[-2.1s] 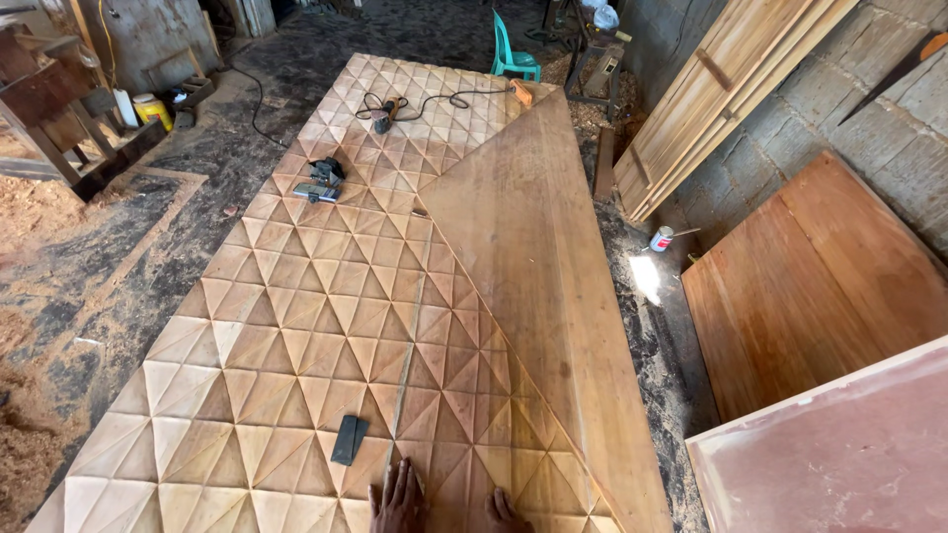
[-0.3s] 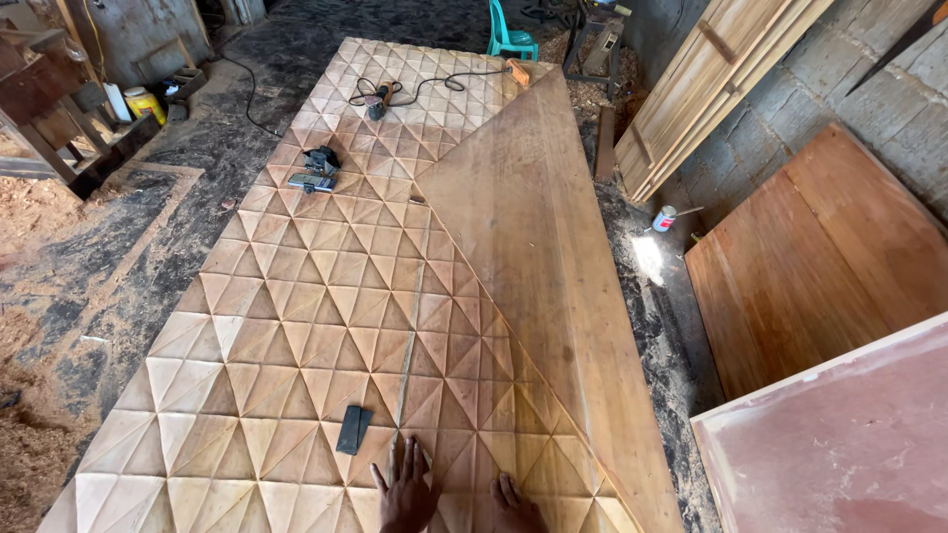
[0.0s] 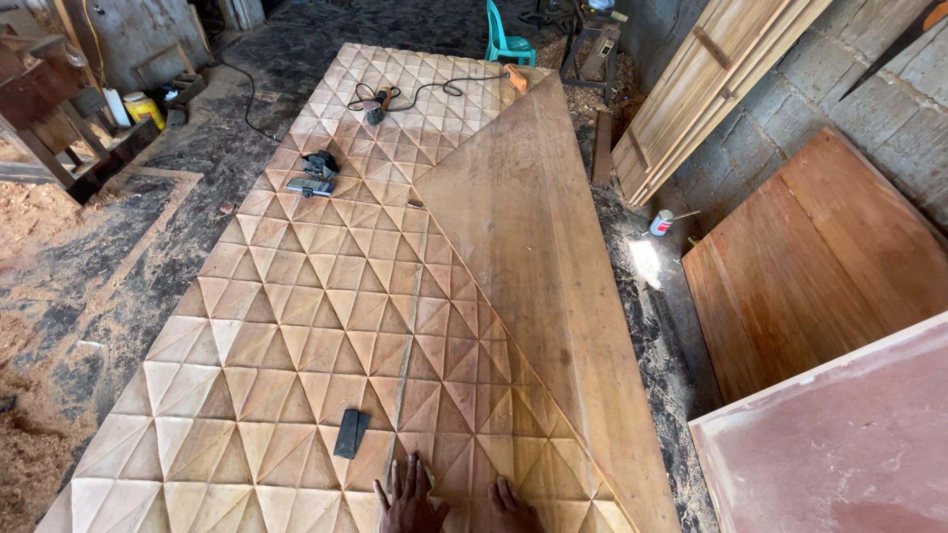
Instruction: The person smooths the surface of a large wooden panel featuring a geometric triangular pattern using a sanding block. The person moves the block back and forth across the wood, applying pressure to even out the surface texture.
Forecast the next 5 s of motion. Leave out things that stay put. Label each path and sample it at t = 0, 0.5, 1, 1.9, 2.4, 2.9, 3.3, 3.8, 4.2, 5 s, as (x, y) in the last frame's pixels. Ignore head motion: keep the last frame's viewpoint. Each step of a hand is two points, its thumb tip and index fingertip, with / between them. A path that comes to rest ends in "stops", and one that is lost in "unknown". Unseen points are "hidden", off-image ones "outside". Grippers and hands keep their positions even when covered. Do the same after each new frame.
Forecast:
small reddish-brown sanding block: (403, 463) (399, 459) (397, 452) (397, 455) (398, 457) (396, 449) (401, 454) (399, 445) (398, 447) (406, 476)
left hand: (449, 501)/(415, 457) (446, 493)/(411, 453) (443, 487)/(410, 447) (445, 489)/(409, 450) (444, 492)/(411, 450) (444, 478)/(410, 444) (445, 490)/(413, 449) (449, 477)/(410, 440) (447, 482)/(410, 442) (455, 503)/(419, 458)
right hand: (483, 510)/(487, 475) (483, 512)/(488, 478) (483, 509)/(487, 476) (483, 506)/(486, 473) (485, 494)/(485, 472) (486, 509)/(488, 475) (481, 528)/(489, 474) outside/(494, 480) stops

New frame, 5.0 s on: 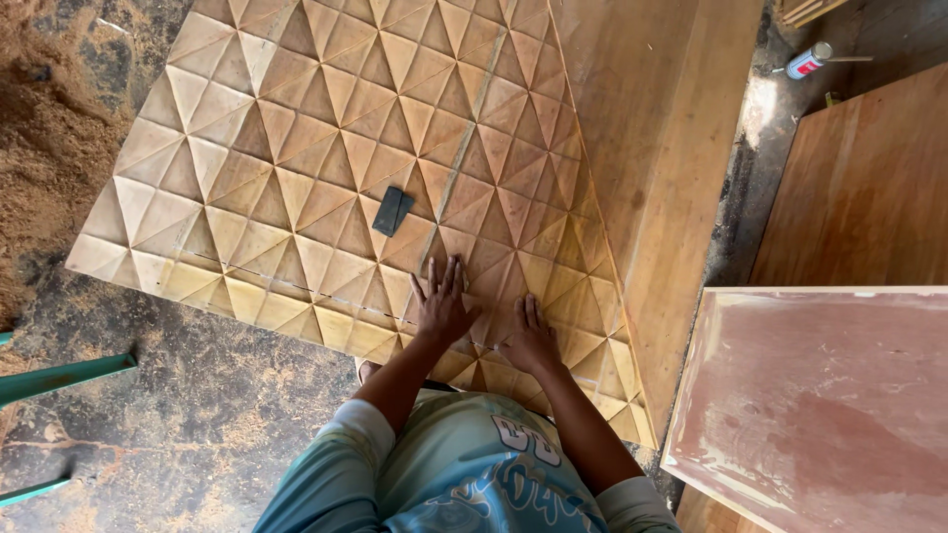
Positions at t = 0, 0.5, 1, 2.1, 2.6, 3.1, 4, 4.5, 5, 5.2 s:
small reddish-brown sanding block: (440, 269) (432, 263) (427, 248) (425, 265) (428, 249) (432, 243) (427, 255) (418, 269) (409, 274) (412, 250)
left hand: (481, 306)/(456, 256) (470, 298)/(445, 249) (462, 292)/(438, 245) (460, 303)/(440, 254) (462, 293)/(439, 246) (471, 292)/(442, 246) (465, 296)/(439, 248) (453, 307)/(433, 256) (447, 312)/(423, 263) (452, 290)/(427, 241)

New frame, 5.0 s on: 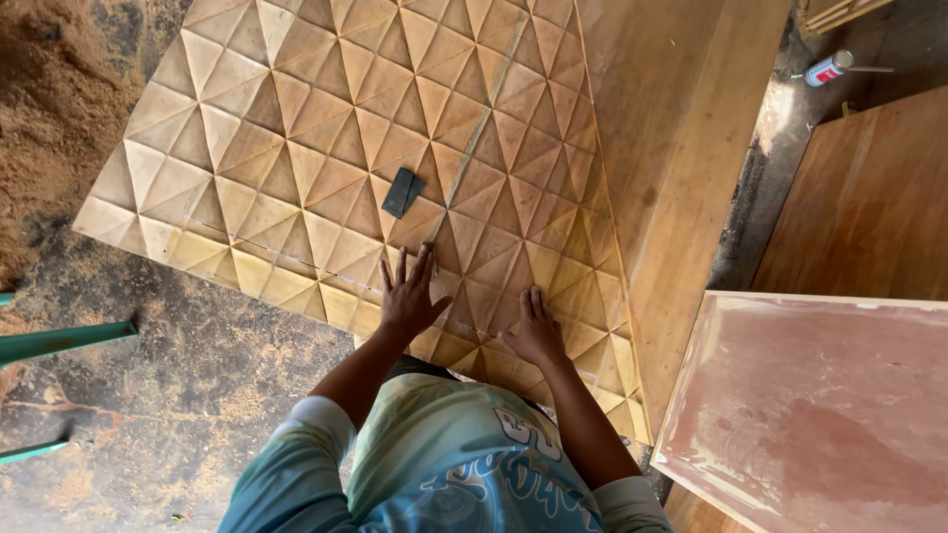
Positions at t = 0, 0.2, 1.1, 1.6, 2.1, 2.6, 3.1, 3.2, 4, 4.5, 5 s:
small reddish-brown sanding block: (416, 256) (421, 233) (428, 230) (430, 226) (421, 226) (420, 223) (416, 222) (410, 245) (431, 224) (432, 251) (431, 260)
left hand: (452, 297)/(431, 246) (458, 275)/(436, 225) (467, 276)/(442, 223) (467, 270)/(445, 220) (461, 271)/(436, 221) (454, 270)/(436, 219) (451, 275)/(435, 223) (446, 288)/(430, 235) (466, 274)/(444, 225) (468, 288)/(447, 238) (469, 299)/(449, 248)

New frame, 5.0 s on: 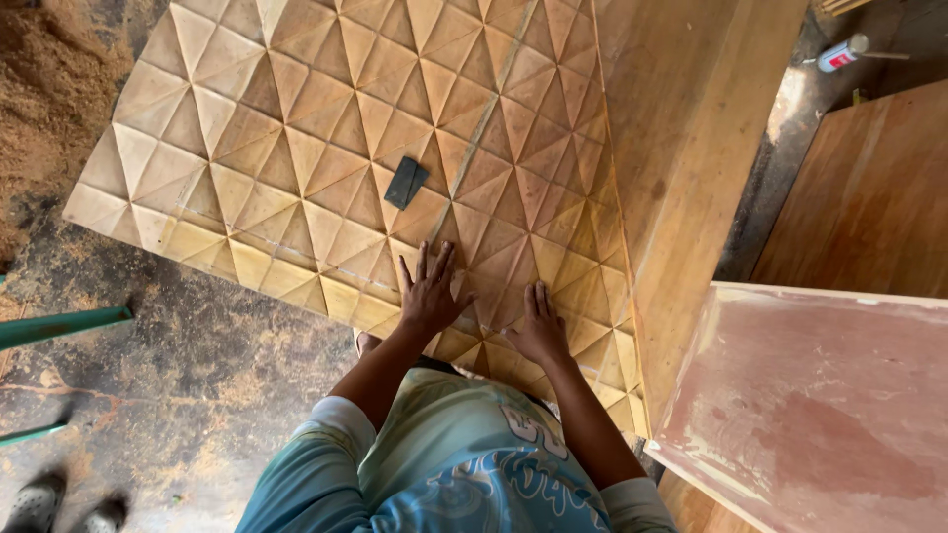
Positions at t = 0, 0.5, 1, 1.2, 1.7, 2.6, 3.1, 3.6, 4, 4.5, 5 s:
small reddish-brown sanding block: (434, 255) (438, 241) (442, 219) (446, 251) (448, 238) (458, 237) (464, 235) (462, 238) (460, 222) (468, 232) (465, 232)
left hand: (473, 295)/(453, 243) (477, 279)/(453, 229) (484, 264)/(456, 216) (486, 286)/(461, 233) (489, 258)/(458, 224) (439, 329)/(417, 286) (446, 329)/(415, 290) stops
right hand: (504, 334)/(531, 287) (503, 333)/(531, 285) (504, 330)/(531, 284) (504, 331)/(531, 283) (482, 295)/(504, 258) (434, 279)/(454, 237) (448, 281)/(463, 238) (445, 283)/(457, 236) (442, 271)/(456, 225) (446, 275)/(462, 230) (445, 272)/(464, 228)

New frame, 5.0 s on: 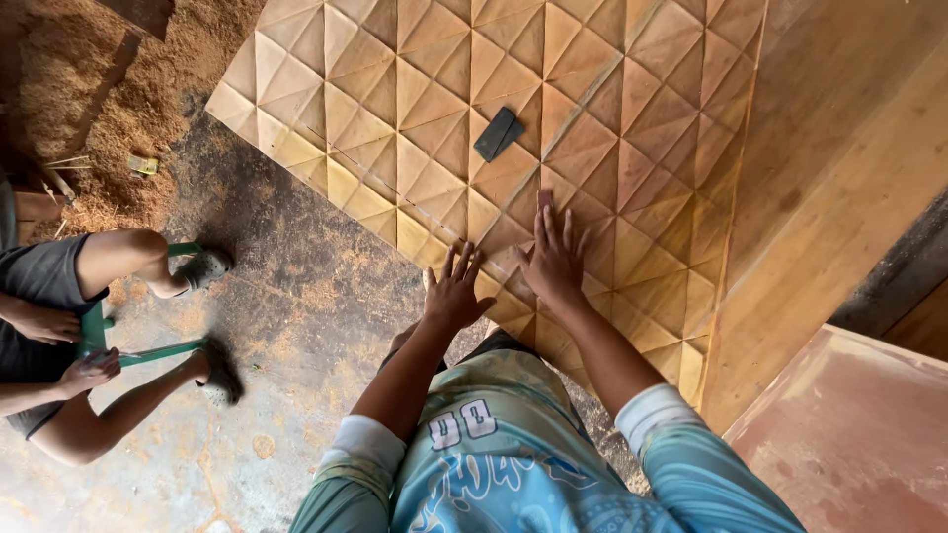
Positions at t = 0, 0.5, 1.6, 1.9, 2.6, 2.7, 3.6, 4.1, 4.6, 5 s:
small reddish-brown sanding block: (544, 204) (555, 184) (551, 204) (558, 192) (533, 207) (541, 227) (505, 338) (483, 315) (456, 237) (421, 215)
left hand: (496, 302)/(480, 250) (461, 305)/(462, 254) (346, 319)/(320, 302) (375, 309)/(356, 286) (414, 269)/(417, 242) (431, 253)/(434, 220) (464, 214)/(482, 175) (384, 94)/(365, 57) (445, 225)/(453, 226) (410, 210)/(415, 214)
right hand: (513, 240)/(544, 199) (508, 223)/(550, 194) (504, 219)/(554, 194) (505, 217)/(553, 193) (534, 223)/(541, 205) (545, 232)/(548, 223) (522, 319)/(508, 318) (495, 286)/(478, 295) (466, 197)/(479, 226) (416, 212)/(412, 206)

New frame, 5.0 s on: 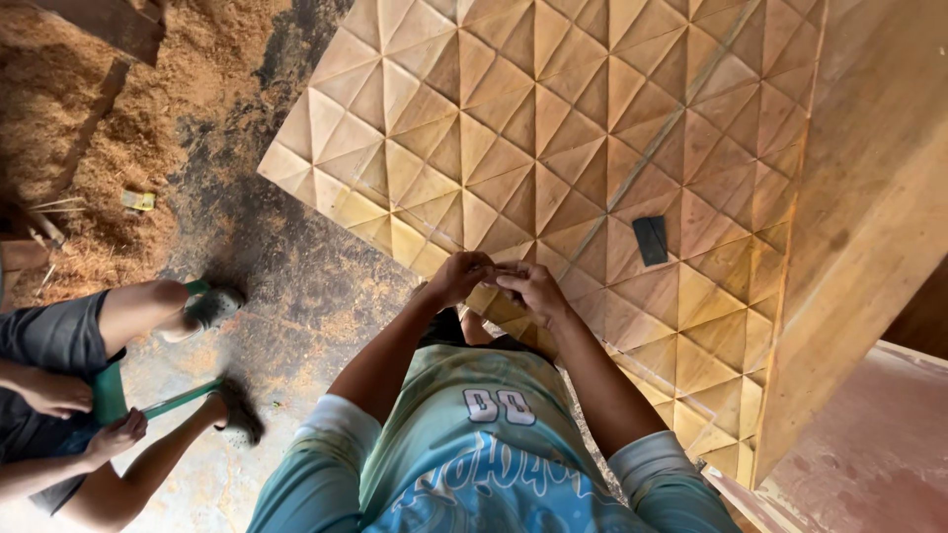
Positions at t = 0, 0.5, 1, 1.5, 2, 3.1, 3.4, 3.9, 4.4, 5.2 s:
small reddish-brown sanding block: (501, 275) (547, 212) (539, 189) (538, 204) (536, 203) (534, 205) (537, 206) (532, 189) (534, 190) (523, 206)
left hand: (487, 270)/(490, 272) (501, 250)/(490, 205) stops
right hand: (501, 276)/(493, 268) (543, 226)/(543, 207) (520, 223)/(531, 195) (520, 219)/(530, 191) (519, 217)/(529, 188) (521, 215)/(530, 187) (513, 215)/(529, 186) (491, 222)/(525, 192) (489, 216)/(528, 185) (479, 216)/(526, 186)

